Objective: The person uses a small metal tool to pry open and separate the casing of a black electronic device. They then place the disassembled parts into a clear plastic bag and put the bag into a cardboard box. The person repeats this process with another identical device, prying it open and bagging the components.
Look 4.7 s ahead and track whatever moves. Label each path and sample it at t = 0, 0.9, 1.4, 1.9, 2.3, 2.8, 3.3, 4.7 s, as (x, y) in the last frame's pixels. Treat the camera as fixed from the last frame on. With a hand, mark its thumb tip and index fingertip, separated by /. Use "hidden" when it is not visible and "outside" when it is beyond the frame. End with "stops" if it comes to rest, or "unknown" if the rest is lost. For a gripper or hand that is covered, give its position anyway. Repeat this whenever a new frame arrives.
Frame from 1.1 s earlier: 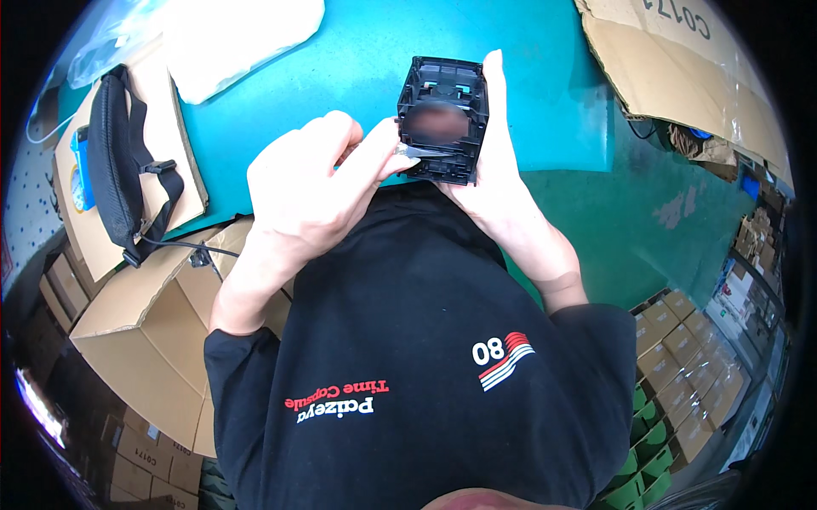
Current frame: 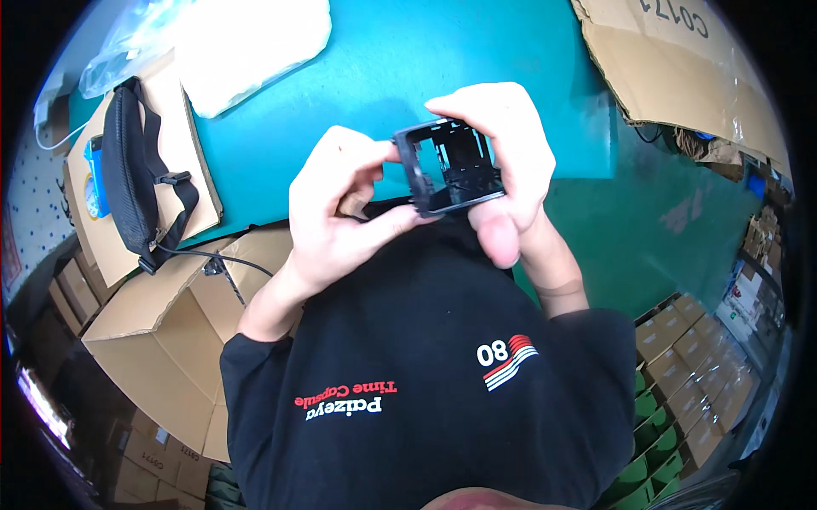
black plastic device casing: (449, 166) (436, 197) (441, 187) (442, 193) (441, 192) (443, 201) (440, 196) (450, 202)
small metal blade tool with red handle: hidden (355, 244) (356, 250) (357, 248) (344, 266) (368, 252) (371, 251) (355, 265)
left hand: (420, 215)/(398, 152) (387, 236)/(403, 186) (394, 220)/(406, 173) (393, 209)/(399, 165) (393, 223)/(397, 180) (396, 214)/(412, 180) (383, 216)/(408, 173) (394, 229)/(401, 193)
right hand: (455, 276)/(442, 96) (422, 250)/(454, 128) (423, 250)/(461, 119) (423, 248)/(458, 124) (422, 253)/(457, 124) (426, 258)/(457, 132) (424, 254)/(450, 132) (430, 268)/(467, 135)

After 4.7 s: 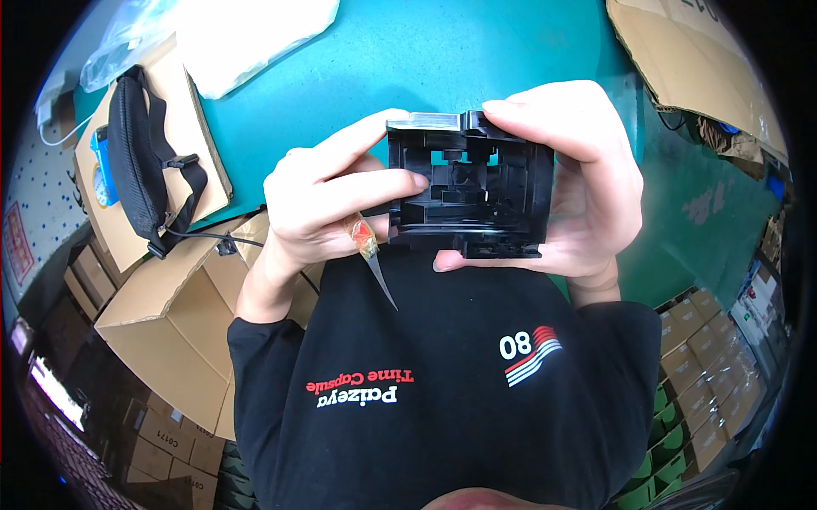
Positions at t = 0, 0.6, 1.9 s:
black plastic device casing: (470, 184) (469, 185) (444, 68)
small metal blade tool with red handle: (368, 247) (381, 241) (310, 121)
left hand: (408, 212)/(415, 172) (410, 194)/(430, 163) (284, 14)/(270, 1)
right hand: (445, 256)/(489, 108) (449, 245)/(484, 112) (475, 96)/(494, 43)

